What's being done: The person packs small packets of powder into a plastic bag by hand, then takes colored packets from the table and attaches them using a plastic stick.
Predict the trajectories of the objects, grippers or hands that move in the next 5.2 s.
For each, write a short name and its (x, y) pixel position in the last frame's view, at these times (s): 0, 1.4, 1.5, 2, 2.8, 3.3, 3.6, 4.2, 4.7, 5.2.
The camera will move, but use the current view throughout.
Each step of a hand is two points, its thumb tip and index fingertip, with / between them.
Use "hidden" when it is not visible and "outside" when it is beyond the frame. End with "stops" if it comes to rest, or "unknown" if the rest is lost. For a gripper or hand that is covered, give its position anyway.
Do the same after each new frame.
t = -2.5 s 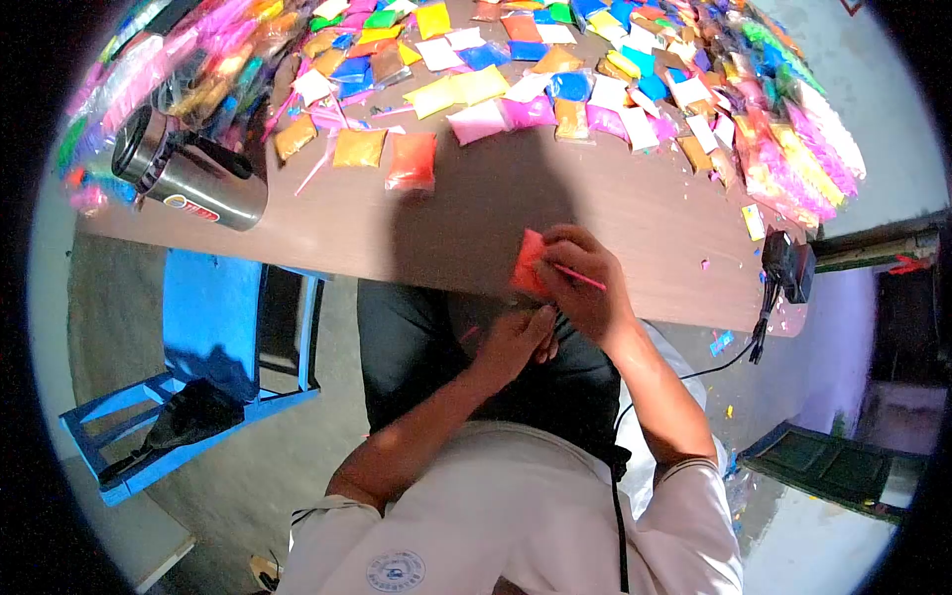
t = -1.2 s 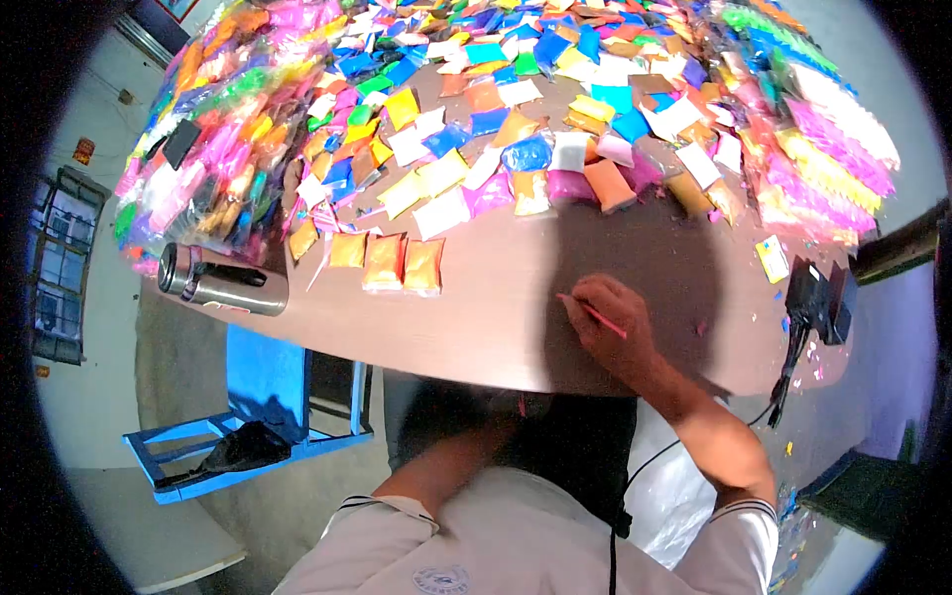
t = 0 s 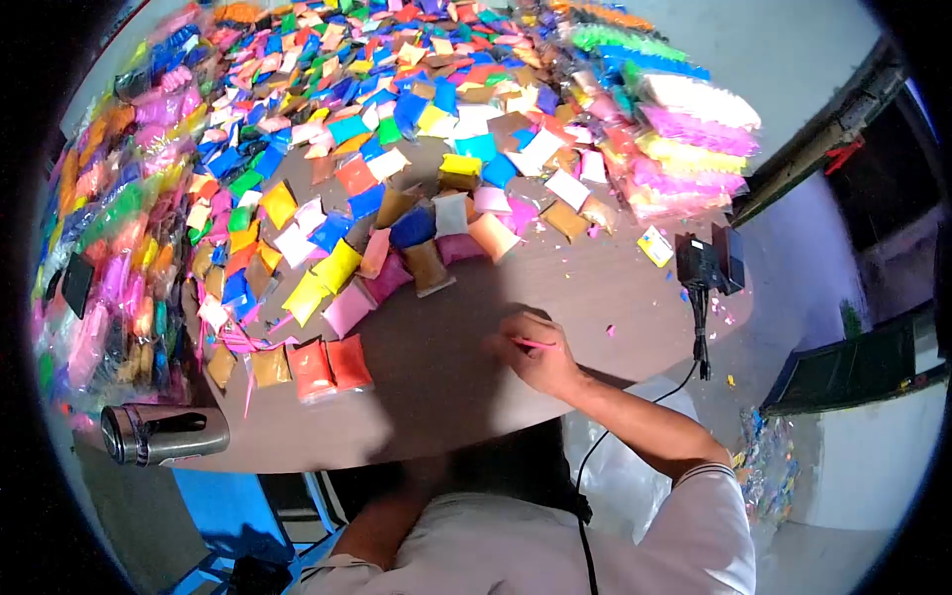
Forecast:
pink plastic stick: (534, 344) (535, 341) (520, 355) (526, 388) (530, 424) (540, 394) (498, 424) (540, 389) (523, 413) (539, 408)
red powder packet: hidden (495, 380) (484, 393) (473, 390) (476, 419) (482, 416) (468, 418) (481, 410) (469, 429) (474, 419)
left hand: (453, 435)/(444, 424) (455, 430)/(446, 418) (457, 430)/(449, 418) (470, 451)/(479, 460) (481, 441)/(498, 447) (482, 436)/(490, 429) (477, 436)/(493, 441) (476, 438)/(488, 471) (458, 446)/(479, 463) (478, 443)/(493, 471)
right hand: (499, 339)/(508, 340) (517, 380)/(517, 375) (507, 395)/(511, 389) (488, 390)/(493, 392) (500, 416)/(505, 411) (509, 389)/(516, 392) (474, 418)/(481, 416) (498, 390)/(504, 400) (486, 430)/(496, 434) (500, 417)/(506, 416)

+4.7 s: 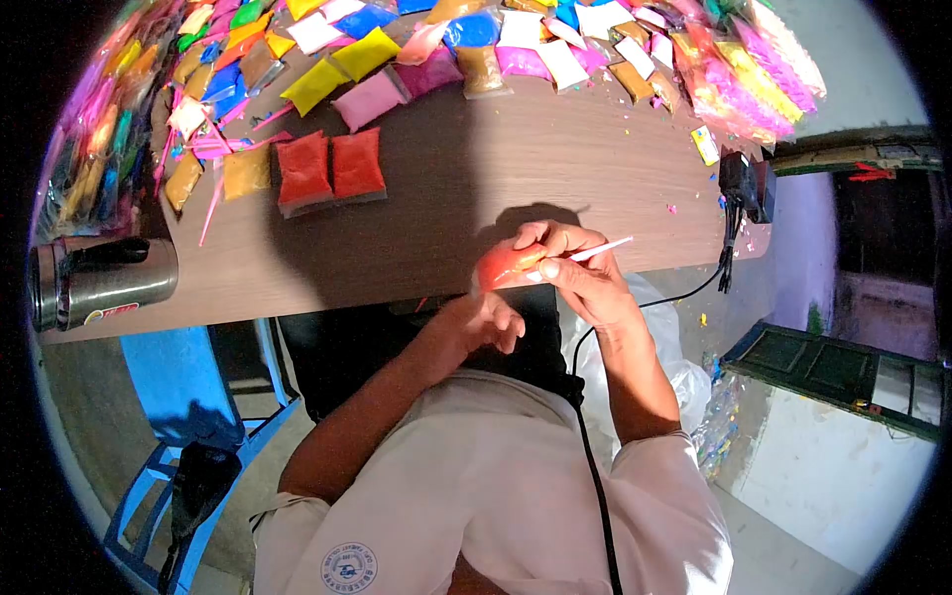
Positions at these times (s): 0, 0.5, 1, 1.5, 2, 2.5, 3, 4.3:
pink plastic stick: (592, 251) (599, 255) (563, 280) (586, 225) (558, 236) (560, 277) (528, 191) (592, 91)
red powder packet: (507, 266) (503, 261) (500, 257) (506, 260) (502, 255) (503, 254) (476, 186) (403, 164)
left hand: (483, 291)/(501, 319) (508, 291)/(515, 332) (507, 282)/(512, 328) (506, 287)/(513, 315) (513, 284)/(519, 296) (513, 287)/(516, 318) (496, 289)/(499, 320) (432, 277)/(434, 297)
right hand: (541, 266)/(548, 275) (548, 258)/(555, 258) (523, 262)/(541, 259) (547, 217)/(563, 225) (519, 238)/(535, 240) (515, 266)/(529, 266) (489, 182)/(503, 183) (554, 70)/(552, 79)

